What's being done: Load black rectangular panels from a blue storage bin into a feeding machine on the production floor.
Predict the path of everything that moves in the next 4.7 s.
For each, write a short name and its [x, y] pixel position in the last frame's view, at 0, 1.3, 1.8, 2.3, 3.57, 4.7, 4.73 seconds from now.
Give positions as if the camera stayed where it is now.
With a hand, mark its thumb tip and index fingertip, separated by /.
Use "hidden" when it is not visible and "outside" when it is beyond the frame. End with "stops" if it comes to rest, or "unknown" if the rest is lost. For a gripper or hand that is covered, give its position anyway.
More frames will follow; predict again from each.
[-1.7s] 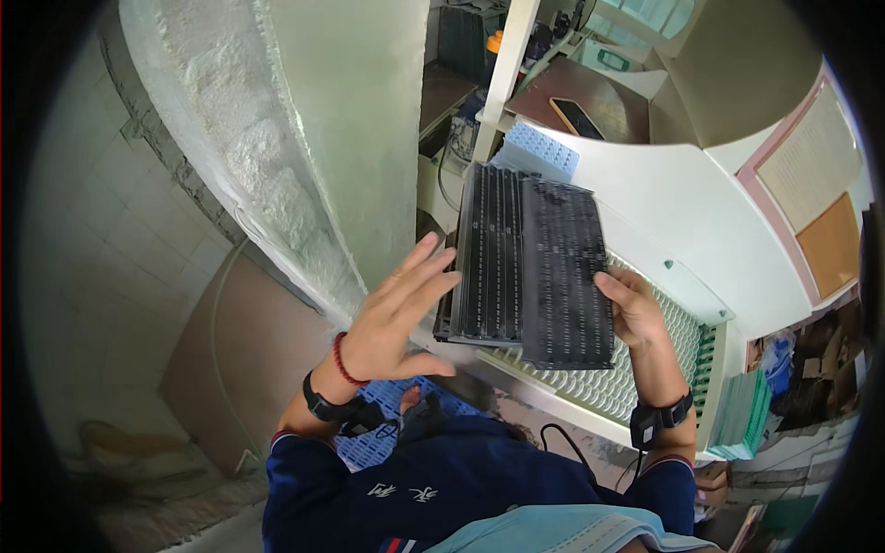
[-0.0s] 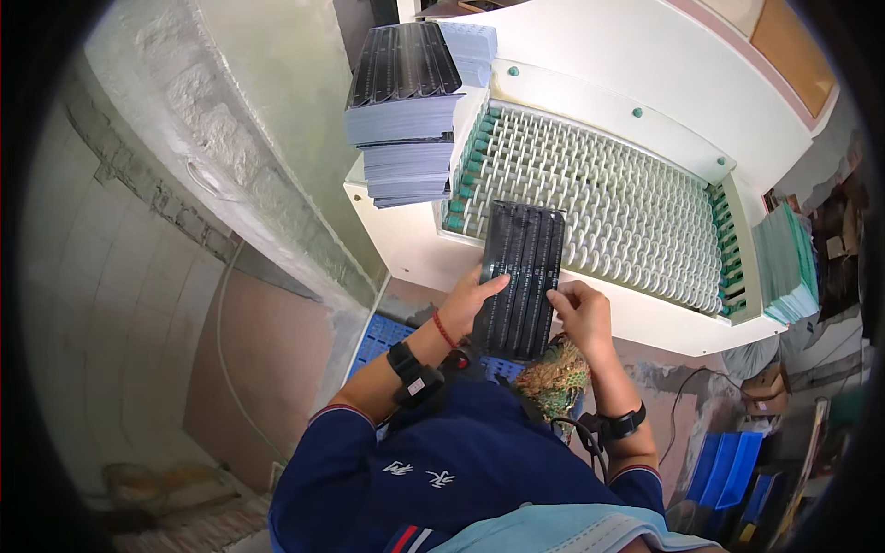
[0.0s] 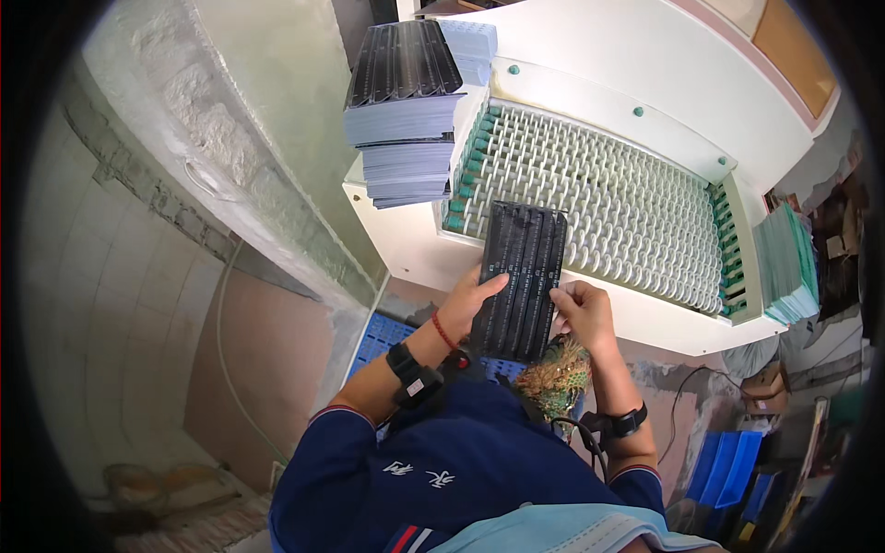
bunch of black panels: [521, 281] [520, 258] [518, 256] [504, 269] [548, 259] [542, 266] [542, 266]
black rectangular panel: hidden hidden hidden [596, 196] [615, 124] stops
left hand: [505, 277]/[517, 273] [510, 248]/[519, 248] [501, 248]/[510, 248] [490, 261]/[503, 259] [536, 254]/[542, 250] [529, 264]/[535, 258] [528, 265]/[534, 259]
right hand: [557, 294]/[561, 301] [557, 270]/[561, 278] [559, 259]/[562, 268] [633, 213]/[632, 224] [583, 281]/[590, 274] [581, 294]/[576, 289] [579, 295]/[575, 294]

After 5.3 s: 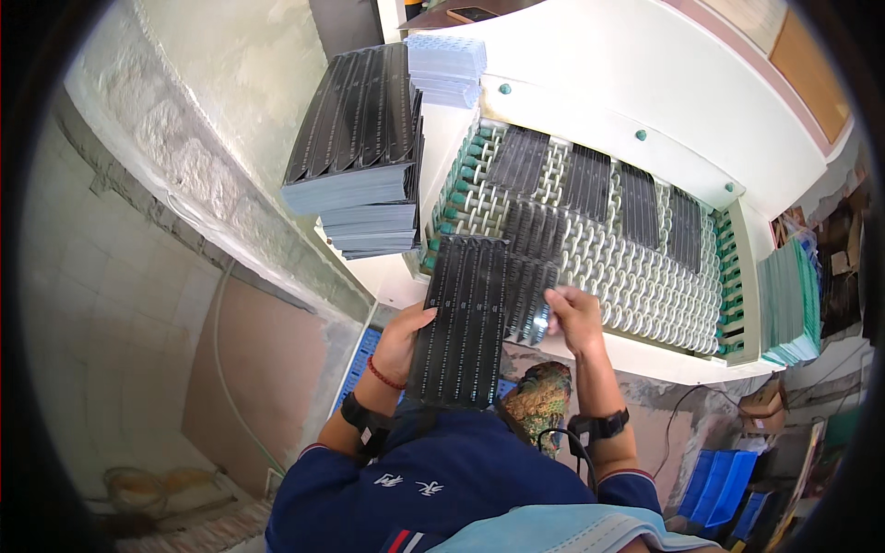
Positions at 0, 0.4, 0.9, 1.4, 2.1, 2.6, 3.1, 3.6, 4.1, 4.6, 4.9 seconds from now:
bunch of black panels: [460, 321] [492, 309] [512, 304] [485, 294] [499, 291] [502, 303] [507, 309] [505, 308] [509, 305] [499, 319] [473, 324]
black rectangular panel: [531, 272] [550, 174] stops
black rectangular panel: hidden hidden hidden [585, 270] [605, 248] [596, 237] [596, 237] [608, 216] [614, 196] stops
black rectangular panel: hidden hidden hidden hidden hidden hidden [696, 269] [699, 247] stops
black rectangular panel: hidden hidden hidden hidden hidden hidden hidden hidden hidden [550, 310] [586, 297]
left hand: [437, 312]/[463, 305] [476, 308]/[488, 299] [488, 295]/[500, 291] [468, 300]/[475, 291] [483, 302]/[489, 291] [484, 317]/[492, 303] [488, 322]/[496, 309] [486, 321]/[494, 309] [493, 313]/[500, 302] [463, 316]/[486, 313] [443, 319]/[465, 315]
right hand: [550, 295]/[548, 306] [535, 325]/[533, 332] [558, 314]/[557, 321] [612, 281]/[615, 290] [629, 261]/[623, 269] [660, 267]/[663, 272] [693, 283]/[698, 284] [578, 268]/[588, 248] [555, 336]/[555, 342] [550, 349]/[547, 356] [590, 335]/[586, 346]

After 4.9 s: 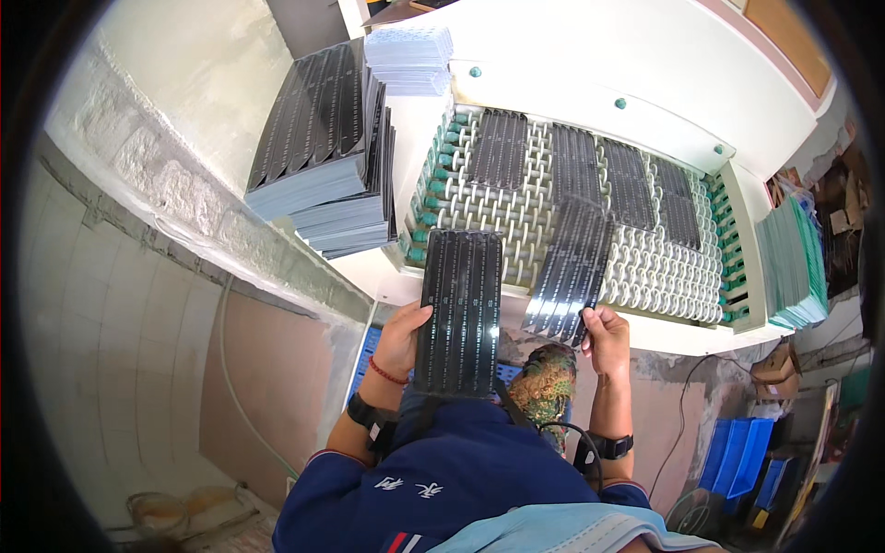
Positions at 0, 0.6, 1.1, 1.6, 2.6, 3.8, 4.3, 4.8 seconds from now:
bunch of black panels: [460, 312] [464, 302] [501, 284] [459, 283] [466, 293] hidden [481, 309] [512, 294]
black rectangular panel: [570, 272] [493, 240] [510, 164] stops
black rectangular panel: hidden hidden hidden [603, 255] [660, 248] [639, 214] [647, 198] [647, 198]
black rectangular panel: hidden hidden hidden hidden [702, 259] [697, 217] stops
left hand: [430, 310]/[452, 304] [434, 295]/[457, 297] [473, 276]/[486, 282] [439, 281]/[451, 278] [444, 287]/[458, 286] unknown
right hand: [585, 312]/[582, 324] [520, 310]/[521, 318] [544, 298]/[546, 307] [633, 264]/[636, 275] [667, 268]/[685, 260] [626, 233]/[657, 230] [676, 218]/[671, 226] [555, 291]/[547, 301]

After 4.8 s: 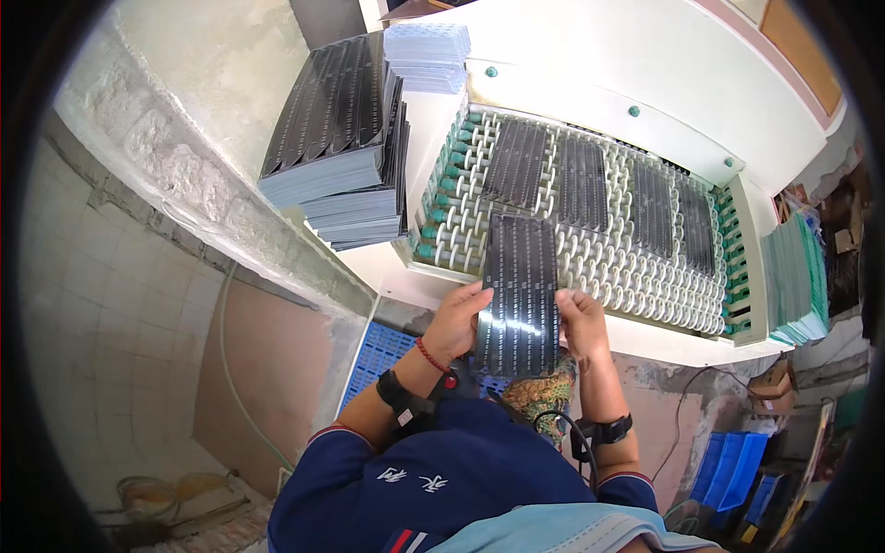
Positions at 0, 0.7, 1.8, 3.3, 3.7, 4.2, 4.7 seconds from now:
black rectangular panel: hidden hidden [503, 241] [495, 185] stops
black rectangular panel: hidden hidden [558, 262] [572, 219] [584, 212] [545, 210] [545, 210]
black rectangular panel: hidden hidden [627, 276] [643, 243] [651, 240] [636, 222] [636, 222]
black rectangular panel: hidden hidden [659, 282] [686, 215] stops
left hand: [491, 295]/[507, 288] [482, 292]/[498, 284] [493, 336]/[507, 286] [571, 294]/[594, 282] [578, 277]/[604, 270] [555, 296]/[563, 268] [343, 196]/[271, 173]
right hand: [561, 294]/[553, 304] [535, 317]/[538, 309] [674, 291]/[677, 294] [624, 288]/[648, 271] [628, 277]/[652, 266] [648, 274]/[658, 256] [436, 89]/[446, 107]

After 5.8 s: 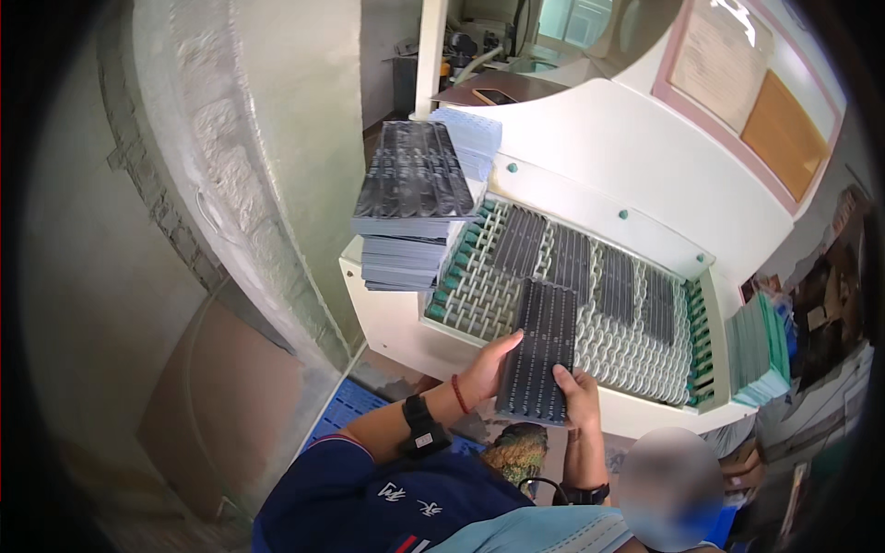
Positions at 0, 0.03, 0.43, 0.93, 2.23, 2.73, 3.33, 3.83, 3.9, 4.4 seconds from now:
bunch of black panels: [538, 351] [537, 354] [508, 355] [488, 355] [498, 351] [498, 353] [526, 350] [496, 361] [494, 362] [485, 364]
black rectangular panel: hidden hidden hidden [541, 341] [540, 257] stops
black rectangular panel: hidden hidden hidden hidden [588, 291] [588, 291] [588, 291] [588, 291] [588, 291] [582, 271]
black rectangular panel: hidden hidden hidden hidden hidden [618, 325] [624, 266] stops
black rectangular panel: hidden hidden hidden hidden hidden hidden hidden [663, 327] [664, 326] [657, 294]
left hand: [519, 338]/[544, 341] [521, 341]/[544, 344] [503, 352]/[511, 348] [483, 345]/[495, 346] [483, 342]/[494, 341] [478, 339]/[497, 347] [510, 346]/[517, 342] [479, 353]/[492, 354] [476, 352]/[489, 354] [466, 354]/[483, 355]
right hand: [564, 367]/[554, 372] [557, 373]/[546, 380] [540, 379]/[539, 386] [569, 370]/[563, 378] [524, 371]/[536, 368] [639, 332]/[637, 336] [550, 378]/[564, 363] [674, 347]/[680, 344] [671, 346]/[679, 343] [528, 308]/[536, 285]

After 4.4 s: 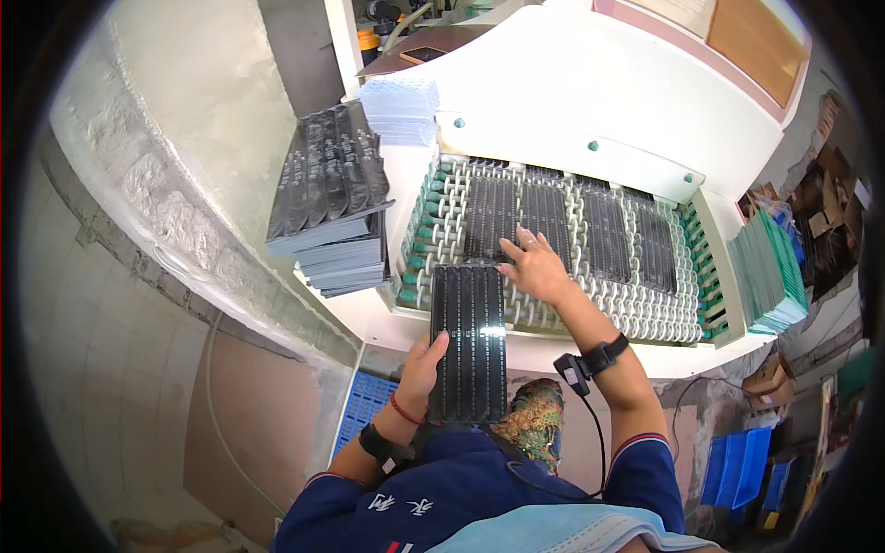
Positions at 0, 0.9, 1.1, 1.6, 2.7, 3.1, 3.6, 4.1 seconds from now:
bunch of black panels: [467, 343] [476, 324] [478, 328] [443, 335] [472, 327] [482, 330] [468, 337] [479, 343]
black rectangular panel: [545, 225] [542, 197] stops
black rectangular panel: hidden hidden hidden [545, 313] [492, 230] stops
black rectangular panel: hidden hidden hidden hidden hidden [537, 306] [620, 271] [618, 257]
black rectangular panel: hidden hidden hidden hidden hidden hidden [658, 277] [671, 265]
left hand: [445, 337]/[464, 334] [456, 320]/[469, 314] [456, 320]/[468, 313] [417, 322]/[440, 322] [447, 318]/[468, 317] [470, 320]/[483, 318] [448, 329]/[465, 327] [458, 335]/[475, 334]
right hand: [506, 269]/[510, 242] [513, 341]/[518, 327] [515, 336]/[517, 329] [576, 316]/[570, 326] [555, 315]/[558, 310] [579, 307]/[576, 309] [681, 284]/[684, 287] [613, 280]/[634, 263]

